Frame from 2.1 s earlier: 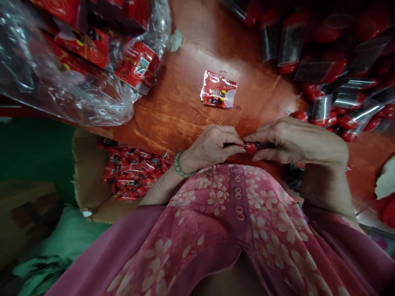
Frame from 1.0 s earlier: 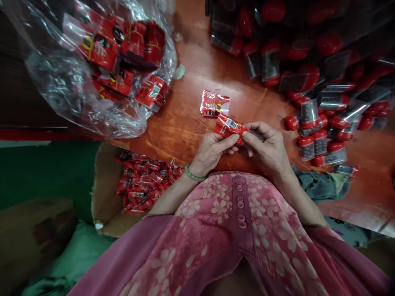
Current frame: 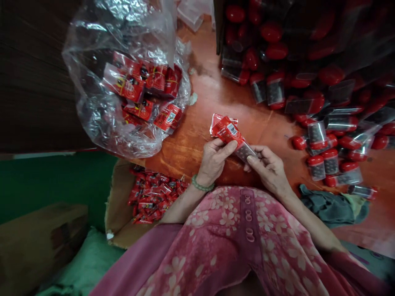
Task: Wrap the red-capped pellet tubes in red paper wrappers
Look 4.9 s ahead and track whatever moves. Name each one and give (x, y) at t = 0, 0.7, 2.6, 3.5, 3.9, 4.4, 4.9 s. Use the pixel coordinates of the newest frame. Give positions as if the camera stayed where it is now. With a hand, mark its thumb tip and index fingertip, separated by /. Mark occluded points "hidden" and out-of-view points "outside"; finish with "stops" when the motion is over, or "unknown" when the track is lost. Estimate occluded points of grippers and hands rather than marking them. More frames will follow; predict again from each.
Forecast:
red-capped pellet tube: (243, 149) (247, 141) hidden hidden hidden hidden hidden
red printed wrapper: (228, 132) (233, 119) hidden hidden hidden hidden hidden
red-capped pellet tube: hidden hidden hidden hidden (270, 98) (262, 136) (257, 149)
red printed wrapper: (217, 123) (217, 123) (217, 123) (225, 123) (224, 121) (233, 140) (232, 150)
left hand: (238, 142)/(238, 142) (248, 131)/(245, 134) (149, 198)/(145, 195) (226, 133)/(227, 132) (225, 129)/(228, 129) (234, 144)/(230, 143) (238, 152)/(234, 152)
right hand: (246, 157)/(245, 150) (246, 149)/(246, 143) (231, 143)/(227, 133) (259, 103)/(273, 86) (267, 101)/(265, 93) (264, 141)/(262, 131) (260, 154)/(252, 148)

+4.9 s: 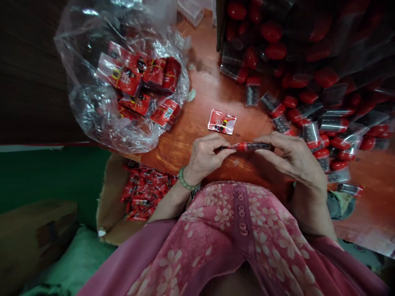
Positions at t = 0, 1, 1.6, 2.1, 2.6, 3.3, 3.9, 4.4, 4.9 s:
red-capped pellet tube: (254, 146) (248, 153) (249, 157) (250, 163) (252, 166) (250, 151) (245, 141) (245, 140) (244, 135)
red printed wrapper: (230, 147) (231, 156) (235, 159) (236, 161) (240, 166) (233, 138) (231, 123) (233, 121) (237, 117)
left hand: (235, 149)/(232, 150) (242, 162)/(238, 162) (248, 166)/(242, 161) (250, 168)/(246, 161) (250, 166)/(244, 171) (242, 146)/(241, 147) (243, 134)/(244, 139) (238, 131)/(243, 141) (239, 129)/(244, 141)
right hand: (257, 152)/(249, 146) (250, 155)/(244, 151) (251, 161)/(246, 158) (254, 167)/(248, 162) (255, 170)/(249, 164) (249, 156)/(242, 147) (244, 148)/(242, 149) (244, 146)/(242, 145) (244, 140)/(242, 142)

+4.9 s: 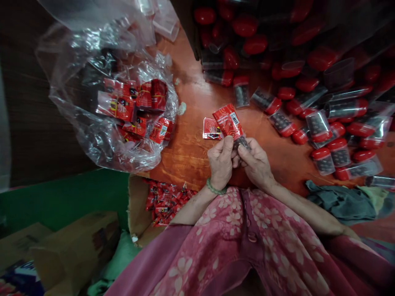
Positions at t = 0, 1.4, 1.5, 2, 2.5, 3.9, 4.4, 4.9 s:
red-capped pellet tube: (239, 140) (235, 140) (235, 140) (239, 139) (236, 137) (237, 139) (239, 148) (234, 153)
red printed wrapper: (228, 123) (216, 124) (219, 123) (220, 125) (214, 126) (223, 130) (228, 137) (223, 143)
left hand: (230, 136)/(241, 145) (223, 131)/(233, 131) (225, 128)/(235, 131) (231, 128)/(234, 130) (228, 131)/(230, 131) (227, 133)/(232, 136) (233, 148)/(236, 148) (235, 149)/(235, 144)
right hand: (238, 146)/(239, 147) (232, 146)/(234, 145) (233, 143)/(233, 146) (233, 142)/(236, 139) (232, 144)/(233, 138) (233, 150)/(233, 136) (239, 158)/(239, 142) (237, 165)/(236, 145)

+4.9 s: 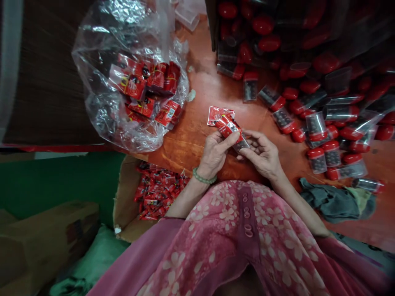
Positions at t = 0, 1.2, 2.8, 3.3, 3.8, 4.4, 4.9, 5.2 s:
red printed wrapper: (229, 129) (236, 134) hidden hidden hidden hidden hidden hidden
red-capped pellet tube: hidden hidden (283, 182) (283, 182) (258, 180) (253, 179) stops
red-capped pellet tube: hidden hidden (285, 152) (277, 153) (261, 152) (255, 158) stops
left hand: (241, 134)/(239, 132) (246, 137)/(251, 137) unknown
right hand: (240, 152)/(240, 134) (244, 147)/(249, 144) (329, 151)/(332, 137) (311, 156)/(330, 140) (262, 164)/(270, 142) outside (330, 129)/(358, 110) (255, 164)/(251, 148)

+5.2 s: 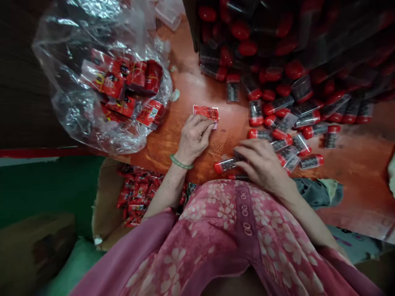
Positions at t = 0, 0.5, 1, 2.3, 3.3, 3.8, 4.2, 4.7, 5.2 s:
red-capped pellet tube: (226, 165) (229, 156) (262, 127) (261, 132) (249, 151) (245, 152) (243, 152) (243, 151) (245, 149)
red printed wrapper: (206, 113) (206, 115) (203, 116) (223, 145) (226, 155) (222, 155) (218, 158) (222, 158) (225, 152)
left hand: (213, 125)/(216, 124) (216, 127)/(210, 129) (208, 127)/(209, 129) (226, 152)/(220, 151) (232, 158)/(228, 157) (234, 160)/(231, 156) (230, 160)/(226, 158) (233, 162)/(232, 159) (234, 156)/(232, 155)
right hand: (239, 162)/(235, 147) (226, 159)/(225, 153) (241, 132)/(252, 123) (251, 145)/(251, 130) (236, 163)/(228, 155) (234, 160)/(240, 158) (236, 161)/(235, 155) (239, 154)/(233, 153) (239, 149)/(236, 148)

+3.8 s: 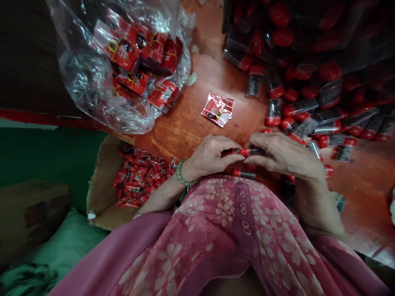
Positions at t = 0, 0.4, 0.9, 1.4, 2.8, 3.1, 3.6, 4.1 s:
red-capped pellet tube: (252, 151) (249, 152) (250, 150) (251, 147) (244, 136) (239, 133) (239, 132) (240, 128)
red printed wrapper: (233, 151) (229, 153) (233, 154) (236, 149) (226, 116) (217, 115) (219, 112) (224, 113)
left hand: (245, 158)/(242, 153) (240, 157)/(236, 154) (244, 159)/(241, 156) (245, 154)/(241, 152) (234, 133)/(235, 139) (233, 129)/(236, 129) (237, 123)/(240, 124) (240, 122)/(243, 126)
right hand: (244, 158)/(251, 157) (248, 159)/(247, 153) (253, 153)/(245, 151) (253, 148)/(248, 145) (244, 140)/(240, 138) (236, 140)/(235, 137) (233, 139)/(232, 135) (236, 131)/(233, 135)

